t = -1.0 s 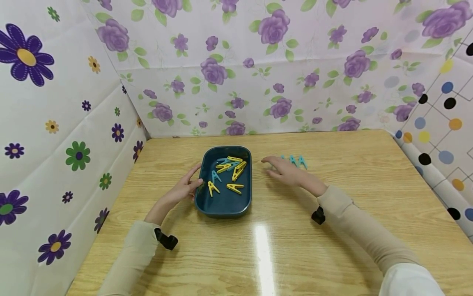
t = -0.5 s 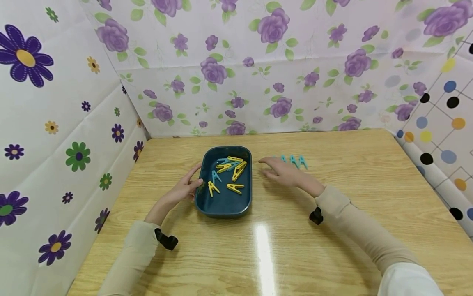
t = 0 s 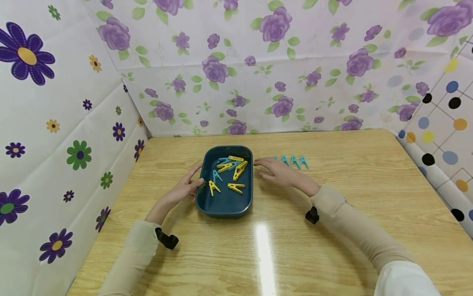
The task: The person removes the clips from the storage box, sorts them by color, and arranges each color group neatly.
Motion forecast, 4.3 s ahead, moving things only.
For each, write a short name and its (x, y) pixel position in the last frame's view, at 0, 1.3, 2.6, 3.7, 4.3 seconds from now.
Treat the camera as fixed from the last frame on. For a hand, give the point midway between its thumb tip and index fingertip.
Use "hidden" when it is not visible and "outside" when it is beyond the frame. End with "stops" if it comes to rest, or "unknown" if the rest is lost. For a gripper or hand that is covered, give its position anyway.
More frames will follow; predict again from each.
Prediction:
right hand: (253, 168) (249, 167) (239, 170) (231, 174) (228, 176)

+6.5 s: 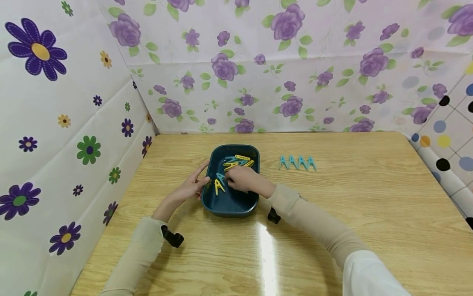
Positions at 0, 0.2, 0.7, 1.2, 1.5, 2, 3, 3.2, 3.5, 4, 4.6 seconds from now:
blue clothes clip: (221, 178) (222, 179) (220, 178) (222, 180) (222, 173) (226, 164) (234, 163) (237, 163) (239, 161) (248, 158) (260, 157)
right hand: (225, 182) (227, 181) (221, 181) (225, 182) (226, 175) (228, 165) (233, 164) (235, 163) (239, 162) (247, 159) (257, 158)

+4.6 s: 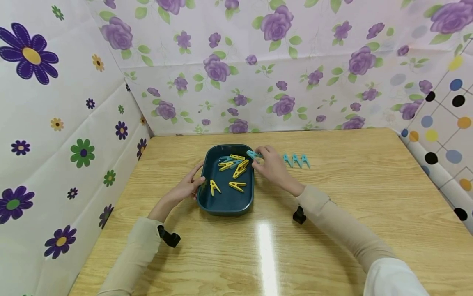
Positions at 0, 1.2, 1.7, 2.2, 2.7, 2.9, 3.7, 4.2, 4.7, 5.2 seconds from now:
blue clothes clip: (253, 155) (278, 157) (289, 157) (298, 156) (310, 155) (312, 156) (313, 158) (312, 159) hidden hidden
right hand: (251, 157) (274, 161) (286, 163) (296, 162) (306, 162) (308, 162) (310, 162) (311, 162) (311, 159) (300, 148)

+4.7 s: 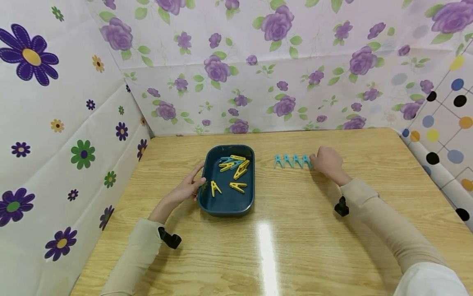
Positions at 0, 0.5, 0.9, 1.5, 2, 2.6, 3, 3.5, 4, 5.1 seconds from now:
right hand: (312, 160) (301, 148) (292, 150) (275, 147) (261, 148) (244, 155) (233, 161) (228, 165) (226, 169) (230, 163)

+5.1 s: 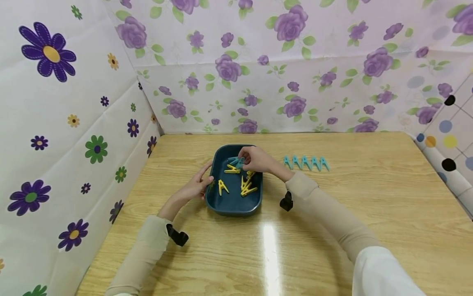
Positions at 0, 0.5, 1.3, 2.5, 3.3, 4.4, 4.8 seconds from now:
blue clothes clip: (240, 163) (245, 161) (270, 155) (326, 151) (334, 162) stops
right hand: (238, 163) (247, 162) (272, 155) (322, 156) (332, 168) (330, 160) (325, 157)

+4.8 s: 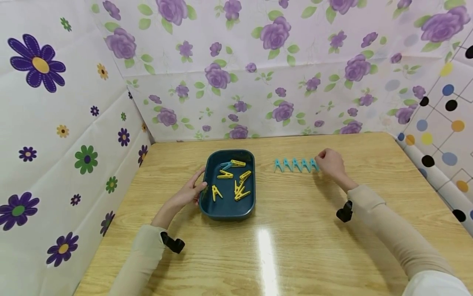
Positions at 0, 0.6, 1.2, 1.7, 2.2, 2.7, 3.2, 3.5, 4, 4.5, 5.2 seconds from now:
right hand: (314, 159) (309, 154) (293, 150) (269, 150) (245, 158) (230, 161) (221, 165) (221, 168) (224, 174) (226, 175) (225, 166)

